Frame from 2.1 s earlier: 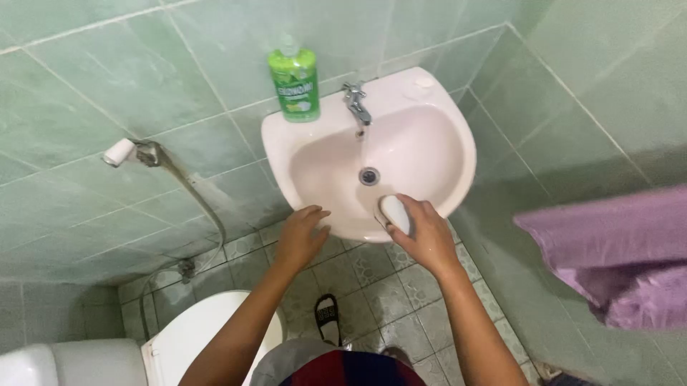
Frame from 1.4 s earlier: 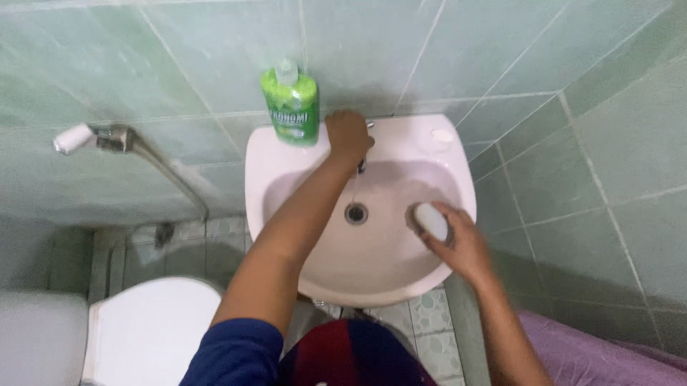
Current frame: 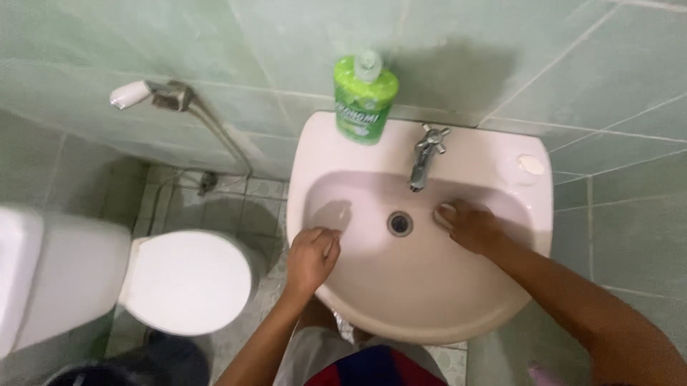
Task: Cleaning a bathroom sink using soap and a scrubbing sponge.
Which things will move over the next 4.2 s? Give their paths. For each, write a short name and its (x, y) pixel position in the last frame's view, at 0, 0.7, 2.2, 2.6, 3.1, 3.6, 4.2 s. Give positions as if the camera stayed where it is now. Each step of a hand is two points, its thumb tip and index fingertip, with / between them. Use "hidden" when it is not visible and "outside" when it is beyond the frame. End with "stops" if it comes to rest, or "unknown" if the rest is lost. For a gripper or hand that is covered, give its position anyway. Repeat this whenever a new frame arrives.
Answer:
white scrub brush with dark pad: (445, 214) (355, 245) (440, 190) (448, 191) (399, 183) (355, 185) (346, 193)
right hand: (444, 222)/(435, 207) (368, 245)/(363, 236) (433, 203)/(406, 207) (440, 203)/(414, 204) (407, 197)/(388, 195) (360, 205)/(344, 197) (352, 200)/(339, 196)

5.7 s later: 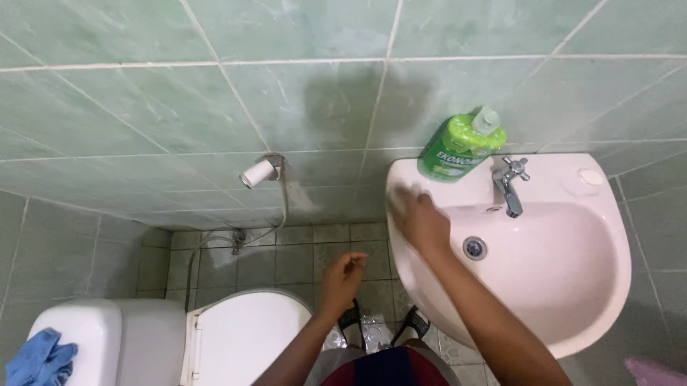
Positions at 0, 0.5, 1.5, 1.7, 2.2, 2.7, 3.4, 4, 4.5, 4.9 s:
white scrub brush with dark pad: (406, 202) (467, 332) (491, 319) (596, 267) (583, 260) (517, 276) (513, 309) (501, 286) (523, 255) (453, 262)
left hand: (359, 266)/(365, 257) (397, 238)/(405, 232) (464, 289)/(468, 279) (462, 286)/(466, 279) (454, 272)/(456, 268) (448, 273)/(451, 269) (447, 274)/(451, 276) (437, 271)/(442, 271) (432, 264)/(436, 258) (440, 250)/(447, 245)
right hand: (392, 208)/(399, 187) (462, 349)/(470, 323) (500, 338)/(494, 310) (593, 283)/(592, 262) (583, 272)/(576, 252) (503, 281)/(489, 265) (511, 318)/(489, 296) (492, 291)/(483, 276) (507, 273)/(504, 258) (450, 265)/(450, 254)

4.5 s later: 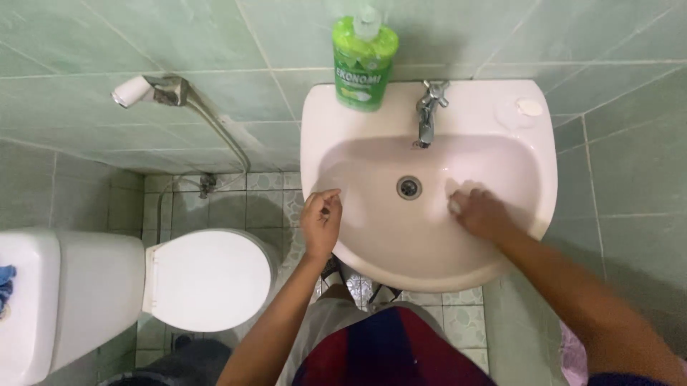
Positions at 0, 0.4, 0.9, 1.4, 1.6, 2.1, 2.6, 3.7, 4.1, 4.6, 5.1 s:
white scrub brush with dark pad: (462, 196) (390, 204) (396, 175) (391, 180) (467, 177) (434, 202) (384, 157) (443, 188) (437, 192) (389, 149) (470, 143)
left hand: (338, 195)/(342, 189) (336, 177)/(351, 175) (341, 181)/(351, 192) (347, 183)/(350, 196) (346, 183)/(352, 196) (346, 184)/(352, 196) (343, 186)/(350, 199) (351, 187)/(349, 195) (347, 184)/(344, 196) (364, 209)/(362, 212) (363, 211)/(362, 215)
right hand: (442, 214)/(444, 201) (387, 206)/(388, 196) (387, 184)/(395, 172) (382, 188)/(389, 177) (454, 193)/(472, 182) (422, 212)/(439, 201) (371, 169)/(387, 154) (440, 199)/(443, 187) (435, 206)/(444, 182) (374, 172)/(385, 150) (452, 164)/(468, 143)

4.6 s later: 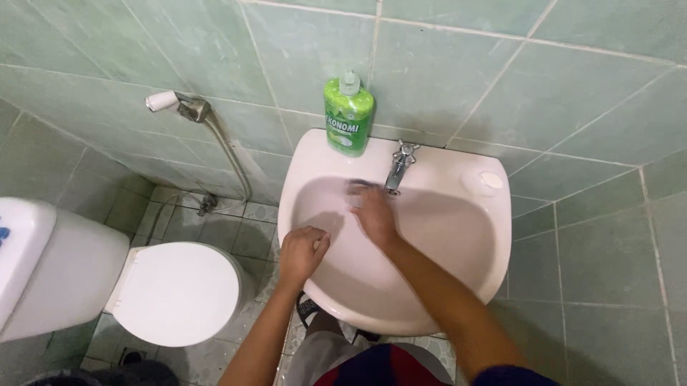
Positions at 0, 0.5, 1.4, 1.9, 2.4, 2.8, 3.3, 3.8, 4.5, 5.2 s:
white scrub brush with dark pad: (363, 191) (433, 200) (407, 257) (416, 191) (440, 209) (357, 195) (413, 201) (457, 182) (467, 293) (368, 277)
left hand: (327, 238)/(325, 240) (325, 239)/(324, 243) (326, 237)/(324, 242) (325, 238)/(323, 242) (323, 238)/(323, 242) (321, 241)/(321, 244) (324, 236)/(325, 241) (323, 238)/(321, 245) (322, 240)/(320, 245) (335, 272)/(318, 285)
right hand: (345, 208)/(360, 191) (415, 216)/(432, 200) (407, 266)/(404, 251) (409, 201)/(427, 184) (433, 223)/(422, 207) (355, 213)/(343, 195) (397, 203)/(398, 198) (449, 181)/(468, 163) (479, 289)/(474, 279) (353, 284)/(381, 266)

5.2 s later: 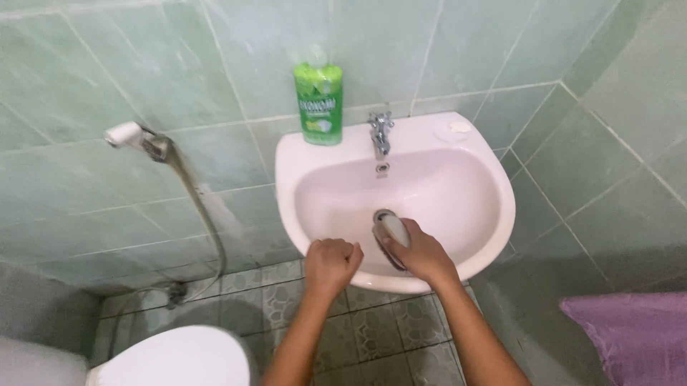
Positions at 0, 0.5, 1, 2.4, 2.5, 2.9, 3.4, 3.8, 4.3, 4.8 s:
white scrub brush with dark pad: (392, 235) (414, 220) (454, 302) (483, 268) (464, 277) (470, 277) (445, 283) (442, 281) (446, 278) (449, 264)
left hand: (358, 245)/(346, 267) (351, 241)/(342, 249) (345, 248)/(331, 264) (367, 265)/(355, 276) (366, 264)/(355, 276) (369, 267)/(357, 278) (369, 268)/(357, 281) (368, 269)/(358, 281) (368, 265)/(361, 278) (365, 261)/(359, 277)
right hand: (382, 242)/(399, 224) (406, 235)/(430, 205) (448, 305)/(463, 299) (473, 269)/(503, 261) (446, 276)/(482, 273) (465, 282)/(496, 277) (432, 286)/(471, 283) (440, 287)/(466, 280) (442, 281)/(466, 277) (455, 270)/(462, 255)

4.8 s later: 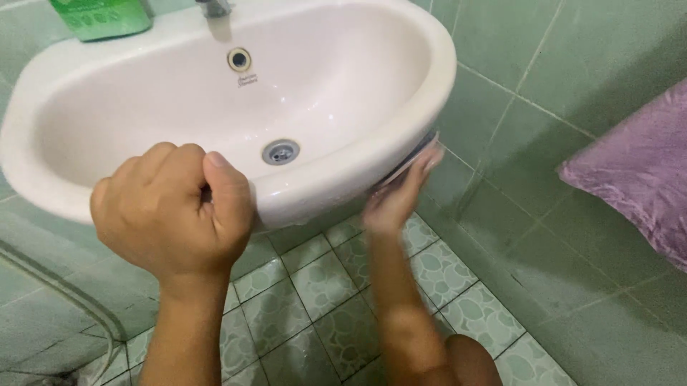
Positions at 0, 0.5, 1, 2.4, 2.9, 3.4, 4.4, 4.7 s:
white scrub brush with dark pad: (410, 164) (409, 161) (484, 86) (294, 214) (268, 234) (264, 223) (240, 211) (383, 223)
left hand: (202, 153)/(208, 201) (211, 157)/(214, 203) (148, 166)/(157, 186) (131, 140)/(128, 185) (125, 142)/(133, 186) (122, 152)/(132, 186) (107, 165)/(134, 173) (40, 176)/(96, 157)
right hand: (421, 161)/(425, 149) (426, 150)/(423, 140) (451, 94)/(523, 51) (291, 221)/(289, 217) (250, 260)/(262, 241) (273, 235)/(248, 235) (253, 223)/(230, 218) (360, 251)/(376, 216)

